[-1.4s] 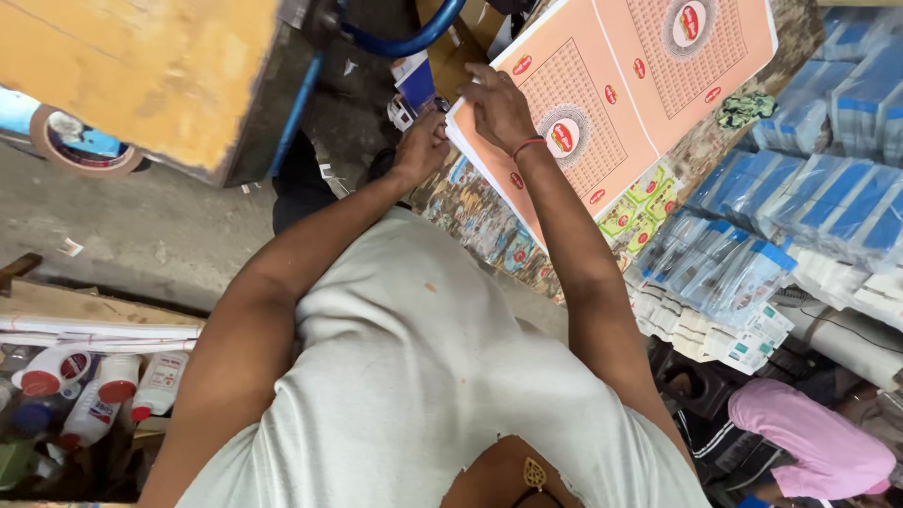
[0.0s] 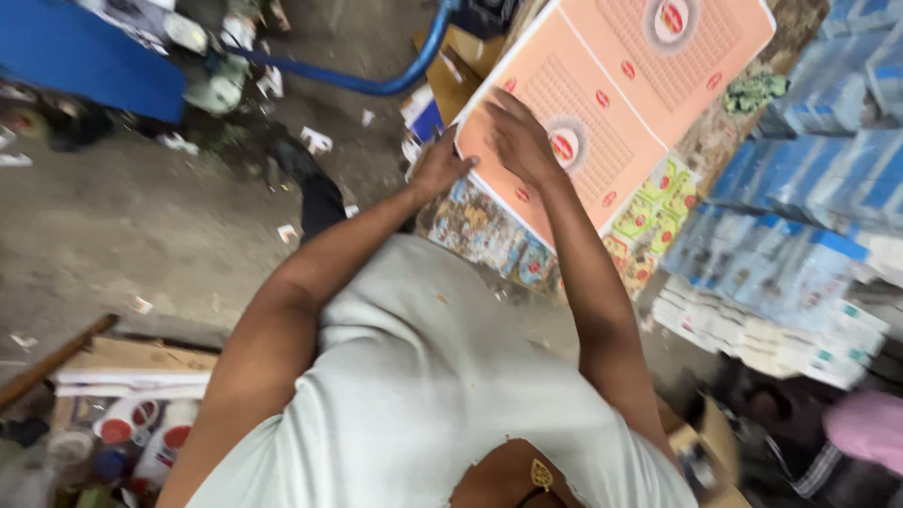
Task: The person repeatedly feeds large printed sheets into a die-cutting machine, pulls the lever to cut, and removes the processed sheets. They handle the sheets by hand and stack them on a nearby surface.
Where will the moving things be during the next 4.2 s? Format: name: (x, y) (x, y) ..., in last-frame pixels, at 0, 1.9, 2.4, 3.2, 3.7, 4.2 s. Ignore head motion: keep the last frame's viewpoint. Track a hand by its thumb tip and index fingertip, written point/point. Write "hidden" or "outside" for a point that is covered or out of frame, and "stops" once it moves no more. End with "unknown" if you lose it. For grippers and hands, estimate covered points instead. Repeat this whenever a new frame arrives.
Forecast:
stack of peach printed sheets: (615, 85) (583, 63) (590, 61) (574, 73) (585, 72) (584, 76)
left hand: (471, 161)/(462, 133) (22, 59)/outside (423, 95)/(426, 95) (418, 146)/(407, 137) (395, 160)/(393, 144) (433, 165)/(438, 150)
right hand: (504, 141)/(496, 116) (441, 99)/(430, 92) (521, 126)/(519, 113) (478, 165)/(469, 126) (440, 120)/(423, 112) (420, 152)/(417, 111)

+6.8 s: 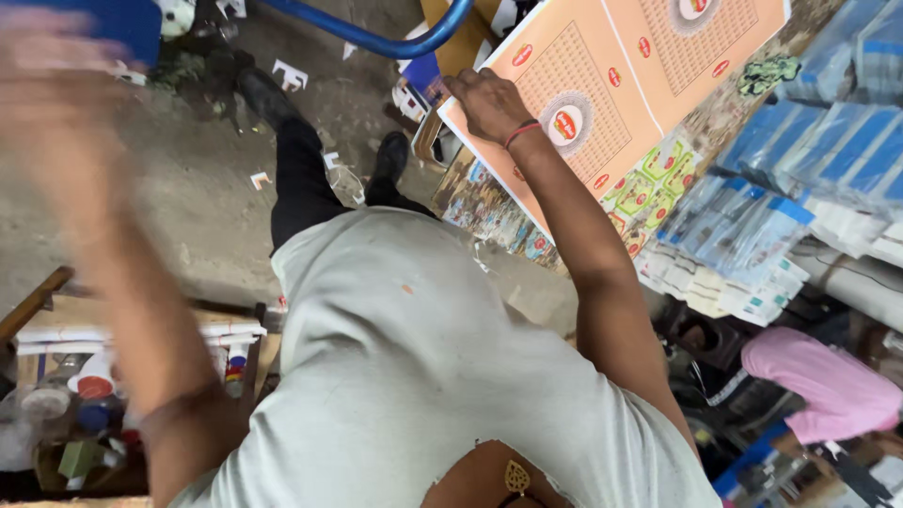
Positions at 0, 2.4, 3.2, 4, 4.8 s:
stack of peach printed sheets: (628, 65) (604, 71) (568, 64) (544, 36) (743, 62)
left hand: (161, 51)/(166, 34) outside (428, 102)/(436, 86) (404, 75)/(412, 54) (574, 27)/outside
right hand: (473, 103)/(445, 80) (451, 154)/(453, 140) (407, 213)/(400, 197) (546, 160)/(552, 151) (668, 176)/(664, 168)

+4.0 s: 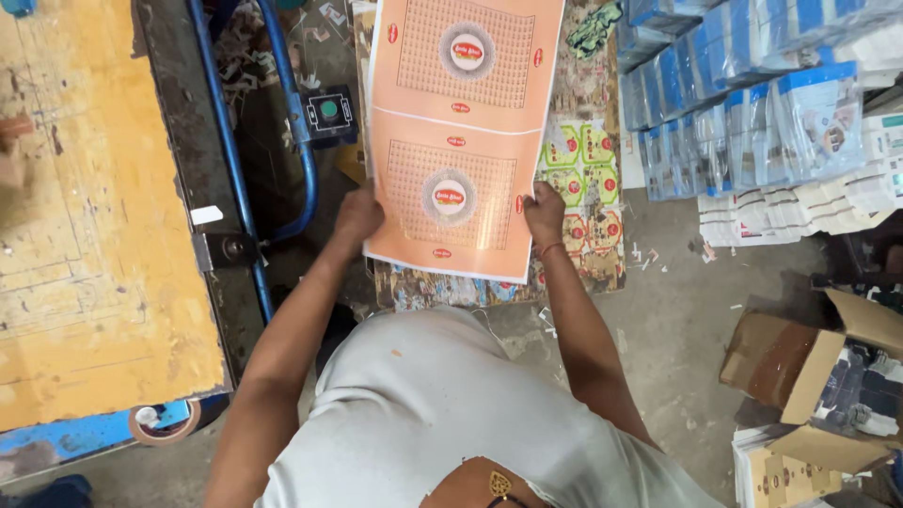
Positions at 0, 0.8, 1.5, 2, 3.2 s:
stack of peach printed sheets: (459, 124) (546, 58) (478, 115) (172, 29) hidden
left hand: (376, 210)/(377, 193) (396, 127)/(393, 99) (384, 188)/(382, 180) outside unknown
right hand: (526, 203)/(527, 193) (581, 162)/(582, 157) (541, 125)/(557, 110) (343, 74)/(342, 42) (315, 249)/(315, 245)

